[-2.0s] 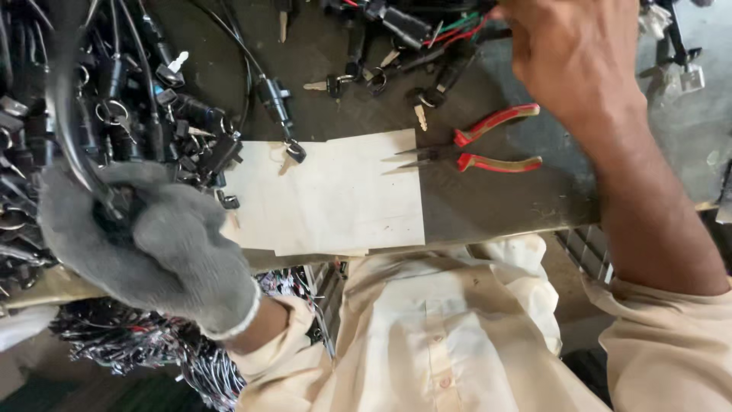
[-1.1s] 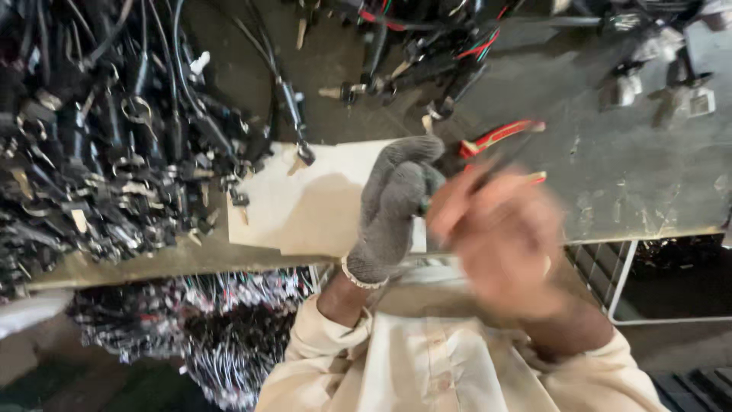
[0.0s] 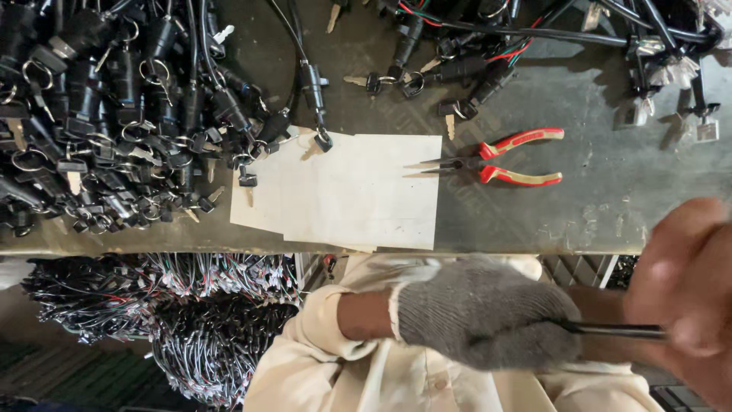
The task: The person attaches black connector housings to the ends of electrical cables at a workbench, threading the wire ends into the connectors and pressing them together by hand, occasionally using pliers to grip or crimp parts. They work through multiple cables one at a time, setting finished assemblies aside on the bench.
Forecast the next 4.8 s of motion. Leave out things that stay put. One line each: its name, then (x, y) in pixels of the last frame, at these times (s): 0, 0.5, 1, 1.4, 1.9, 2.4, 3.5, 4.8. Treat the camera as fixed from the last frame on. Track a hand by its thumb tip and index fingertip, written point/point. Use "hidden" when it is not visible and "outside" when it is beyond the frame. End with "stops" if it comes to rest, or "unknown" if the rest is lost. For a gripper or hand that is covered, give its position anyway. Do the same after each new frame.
red and yellow needle-nose pliers: (487, 162) (487, 162) (487, 162) (487, 162) (487, 162) (487, 162) (546, 158) (477, 218)
black key switch with cable: (532, 327) (454, 187) (468, 196) (472, 203) (469, 195) (457, 250) (431, 210) (435, 220)
left hand: (548, 341)/(547, 323) (434, 183)/(447, 155) (449, 208)/(424, 171) (462, 212)/(453, 181) (464, 207)/(452, 151) (453, 257)/(465, 232) (435, 216)/(448, 192) (438, 222)/(428, 174)
right hand: (700, 363)/(710, 360) (451, 213)/(471, 151) (468, 209)/(474, 175) (466, 212)/(475, 178) (470, 203)/(454, 203) (452, 255)/(433, 242) (499, 184)/(520, 150) (472, 219)/(478, 191)

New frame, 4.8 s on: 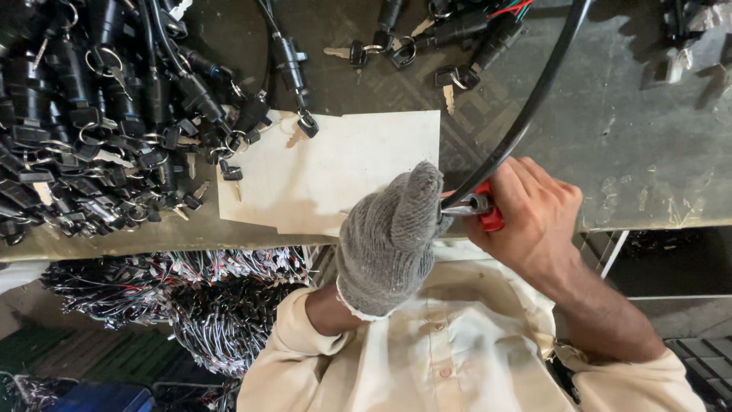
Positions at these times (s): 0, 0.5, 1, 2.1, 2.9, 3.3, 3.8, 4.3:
red and yellow needle-nose pliers: (480, 206) (476, 206) (481, 205) (494, 143) stops
black key switch with cable: (432, 213) (437, 224) (443, 235) (222, 91) stops
black key switch with cable: hidden hidden hidden (410, 223) (567, 225) (457, 219) (515, 330) (482, 272)
left hand: (435, 216)/(422, 168) (454, 245)/(445, 170) (450, 240)/(453, 172) (472, 237)/(450, 178) (368, 206)/(411, 198) (391, 247)/(418, 221) (539, 346)/(545, 324) (475, 278)/(497, 261)
right hand: (474, 207)/(481, 178) (458, 193)/(479, 182) (457, 204)/(470, 173) (629, 105)/(654, 77) (469, 271)/(484, 251) (463, 241)/(480, 192) (604, 328)/(717, 373) (689, 275)/(711, 211)

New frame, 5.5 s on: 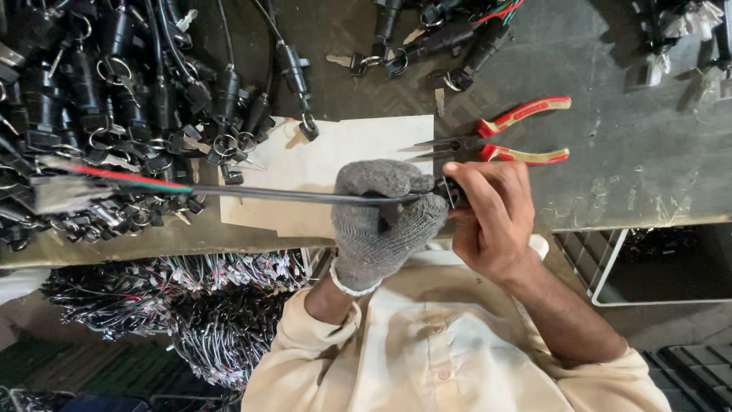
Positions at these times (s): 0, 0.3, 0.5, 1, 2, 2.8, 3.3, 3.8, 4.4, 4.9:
red and yellow needle-nose pliers: (488, 141) (488, 141) (488, 141) (488, 141) (488, 141) (488, 141) (488, 141) (488, 141) (503, 195) (494, 195)
black key switch with cable: (448, 192) (448, 200) (451, 197) (463, 189) (453, 187) (431, 166) (419, 161) (426, 181) (451, 221) (438, 223)
left hand: (435, 207)/(397, 183) (428, 198)/(399, 161) (440, 207)/(403, 140) (447, 207)/(417, 155) (454, 215)/(467, 180) (423, 161)/(450, 137) (423, 174)/(443, 130) (434, 186)/(445, 159) (469, 246)/(461, 172) (445, 245)/(433, 160)
right hand: (458, 197)/(456, 167) (466, 190)/(457, 178) (451, 205)/(453, 172) (452, 195)/(444, 183) (473, 203)/(466, 172) (607, 373)/(585, 369) (507, 330)/(552, 359) (475, 214)/(537, 126) (473, 201)/(474, 167) (453, 187)/(501, 176)

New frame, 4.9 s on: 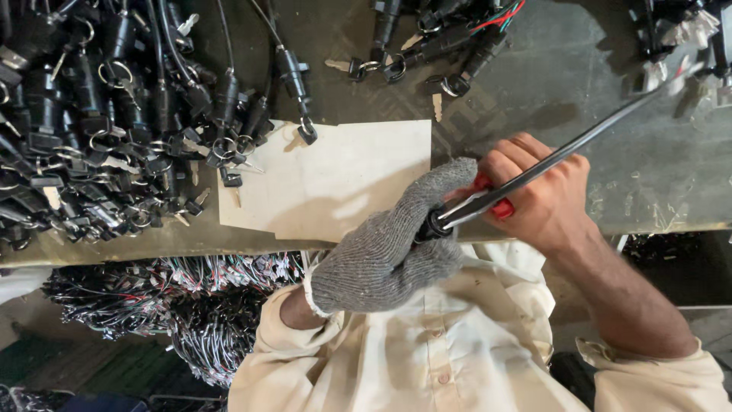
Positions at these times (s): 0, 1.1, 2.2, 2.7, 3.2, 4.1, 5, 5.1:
red and yellow needle-nose pliers: (489, 198) (482, 198) (473, 187) (498, 143) stops
black key switch with cable: (432, 225) (429, 204) (428, 197) (312, 144) (174, 79) stops
black key switch with cable: (437, 48) (437, 48) (437, 48) (437, 48) (465, 185) (453, 223) (499, 300) (502, 294)
left hand: (440, 247)/(429, 163) (425, 200)/(417, 156) (445, 214)/(429, 144) (296, 139)/(203, 89) (485, 194)/(486, 128) (412, 175)/(442, 171) (524, 322)/(532, 309) (528, 317)/(534, 309)
right hand: (450, 190)/(497, 180) (466, 205)/(485, 185) (460, 194)/(474, 164) (571, 57)/(553, 26) (545, 107)/(559, 95) (512, 255)/(493, 244) outside/(685, 310) outside/(703, 308)

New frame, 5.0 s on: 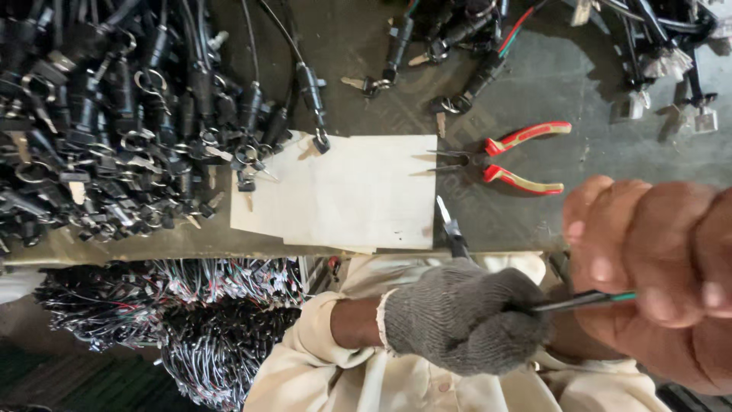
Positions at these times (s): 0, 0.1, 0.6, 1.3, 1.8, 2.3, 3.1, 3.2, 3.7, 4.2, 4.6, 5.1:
red and yellow needle-nose pliers: (493, 160) (493, 160) (493, 160) (493, 160) (493, 160) (493, 160) (493, 160) (493, 160) (493, 160) (515, 157) (493, 198) (492, 201)
black key switch with cable: (498, 307) (501, 302) (435, 200) (461, 193) (465, 195) (466, 197) (459, 215) (452, 244) (468, 190) (435, 201) (447, 232) (440, 221)
left hand: (521, 325)/(529, 314) (525, 320)/(531, 313) (424, 199)/(442, 197) (434, 214)/(438, 201) (452, 209)/(442, 187) (449, 210)/(446, 177) (453, 237)/(465, 198) (449, 258)/(465, 223) (456, 196)/(464, 169) (443, 203)/(458, 182) (456, 249)/(470, 200) (451, 254)/(449, 183)
right hand: (712, 318)/(665, 307) (714, 318)/(683, 309) (477, 197)/(464, 145) (462, 204)/(459, 172) (461, 204)/(462, 174) (466, 211)/(467, 177) (457, 230)/(424, 209) (455, 256)/(422, 227) (470, 199)/(480, 161) (498, 185)/(527, 144) (476, 212)/(485, 180) (467, 209)/(484, 189)

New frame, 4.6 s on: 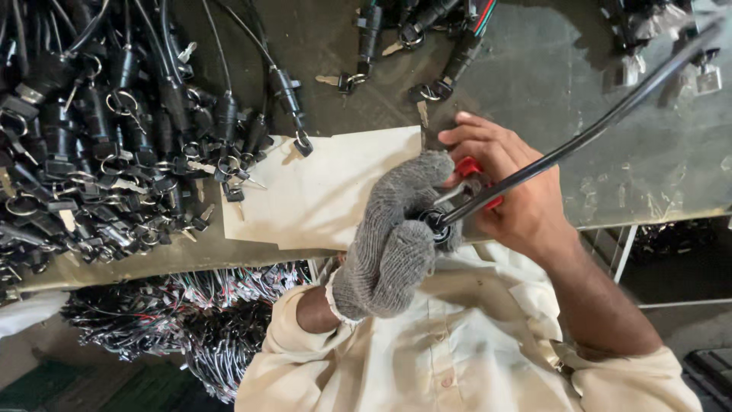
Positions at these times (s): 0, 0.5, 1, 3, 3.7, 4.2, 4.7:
red and yellow needle-nose pliers: (476, 185) (474, 189) (473, 204) (481, 137) stops
black key switch with cable: (432, 224) (425, 213) (426, 215) (206, 84) stops
black key switch with cable: hidden hidden hidden hidden (385, 157) (392, 138) (401, 157)
left hand: (437, 243)/(448, 192) (436, 247)/(426, 176) (428, 218)/(419, 171) (403, 169)/(370, 108) (415, 154)/(401, 147) (392, 131)/(385, 95) (442, 149)/(424, 104)
right hand: (464, 199)/(468, 167) (455, 197)/(468, 176) (460, 204)/(476, 184) unknown

